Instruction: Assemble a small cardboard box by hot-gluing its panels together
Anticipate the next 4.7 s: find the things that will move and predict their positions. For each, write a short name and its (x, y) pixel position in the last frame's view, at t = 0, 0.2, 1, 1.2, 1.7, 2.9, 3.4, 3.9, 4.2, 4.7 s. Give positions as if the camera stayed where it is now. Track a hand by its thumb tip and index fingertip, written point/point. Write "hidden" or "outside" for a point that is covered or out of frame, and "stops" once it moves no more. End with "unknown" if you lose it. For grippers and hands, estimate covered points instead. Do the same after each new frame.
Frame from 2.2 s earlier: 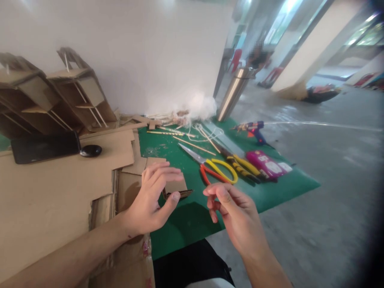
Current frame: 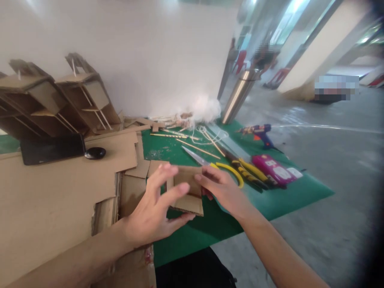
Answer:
small open cardboard box: (187, 190) (193, 184) (188, 178) (182, 176) (180, 177) (176, 178) (178, 178) (185, 187) (199, 180) (195, 188)
left hand: (185, 206)/(190, 188) (187, 207)/(169, 157) (182, 194)/(173, 158) (176, 183)/(175, 163) (172, 178)/(170, 159) (174, 180)/(181, 170) (184, 193)/(185, 186) (174, 194)/(192, 192) (186, 202)/(179, 166) (181, 196)/(182, 169)
right hand: (191, 176)/(199, 185) (195, 175)/(193, 179) (196, 181)/(196, 182) (203, 176)/(197, 160) (191, 195)/(190, 163) (187, 196)/(191, 161) (184, 200)/(191, 159) (188, 221)/(181, 168) (218, 203)/(199, 159) (214, 213)/(199, 167)

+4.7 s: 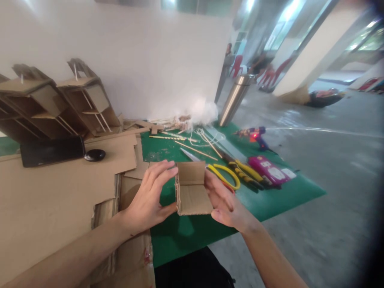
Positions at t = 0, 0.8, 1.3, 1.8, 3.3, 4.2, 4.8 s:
small open cardboard box: (193, 189) (179, 188) (174, 192) (174, 194) (176, 197) (177, 196) (181, 193)
small square cardboard panel: (153, 166) (153, 166) (153, 166) (175, 155) (190, 193) (190, 193) (198, 189)
left hand: (179, 197)/(180, 170) (183, 200)/(174, 172) (178, 196)/(175, 173) (177, 198)/(177, 175) (176, 198)/(186, 178) (181, 199)/(185, 179) (183, 199)/(185, 175)
right hand: (211, 212)/(196, 168) (187, 207)/(187, 171) (173, 167)/(165, 160) (178, 161)/(176, 152) (185, 208)/(180, 178) (184, 210)/(179, 175) (192, 207)/(189, 171)

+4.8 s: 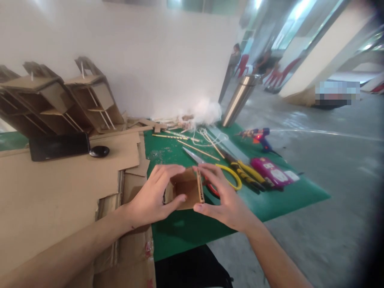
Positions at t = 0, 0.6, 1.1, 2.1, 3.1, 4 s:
small open cardboard box: (183, 190) (179, 193) (173, 191) (177, 208) stops
small square cardboard panel: (200, 186) (191, 189) (189, 191) (179, 196) (177, 197) (176, 197)
left hand: (184, 196)/(187, 172) (184, 209)/(182, 188) (172, 186)/(170, 182) (173, 188)/(180, 182) (176, 190)/(190, 181) (174, 187)/(188, 184)
right hand: (193, 204)/(191, 169) (189, 203)/(188, 171) (181, 201)/(188, 171) (172, 213)/(188, 175) (183, 218)/(185, 188) (182, 218)/(190, 182)

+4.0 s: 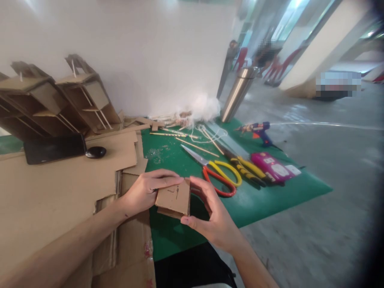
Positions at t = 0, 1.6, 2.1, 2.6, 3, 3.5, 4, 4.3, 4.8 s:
blue hot glue gun: (258, 129) (258, 129) (264, 124) (293, 232) (247, 230) (241, 229) (240, 228) (240, 225) (239, 221)
right hand: (180, 217)/(188, 180) (270, 131)/(280, 135) (259, 125)/(258, 134) (261, 200)/(256, 220) (234, 237)/(241, 233) (231, 239)/(245, 230) (229, 234)/(246, 229) (231, 234)/(247, 226) (229, 228)/(247, 223)

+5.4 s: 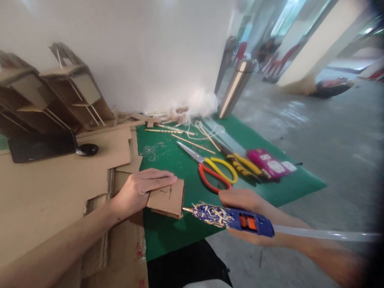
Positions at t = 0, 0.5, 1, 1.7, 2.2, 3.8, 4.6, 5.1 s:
small open cardboard box: (167, 207) (167, 207) (167, 206) (168, 206) (167, 206) (168, 206) (175, 204) (188, 198)
blue hot glue gun: (232, 218) (231, 215) (230, 213) (230, 210) (229, 206) (226, 197) (229, 200) (224, 203)
right hand: (223, 223)/(242, 219) (226, 220)/(242, 216) (225, 220)/(241, 216) (224, 214)/(238, 214) (226, 210)/(227, 214) (224, 202)/(231, 208) (212, 207)/(219, 227) (205, 210)/(215, 231)

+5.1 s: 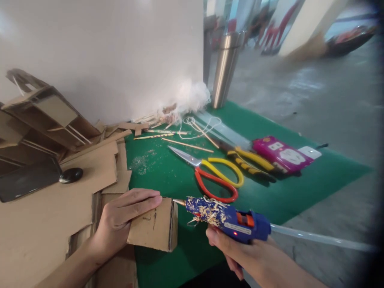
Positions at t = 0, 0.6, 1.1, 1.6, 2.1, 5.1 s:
right hand: (206, 232)/(222, 259) (206, 240)/(213, 263) (205, 234)/(215, 262) (206, 239)/(247, 278) (210, 241)/(241, 274) unknown

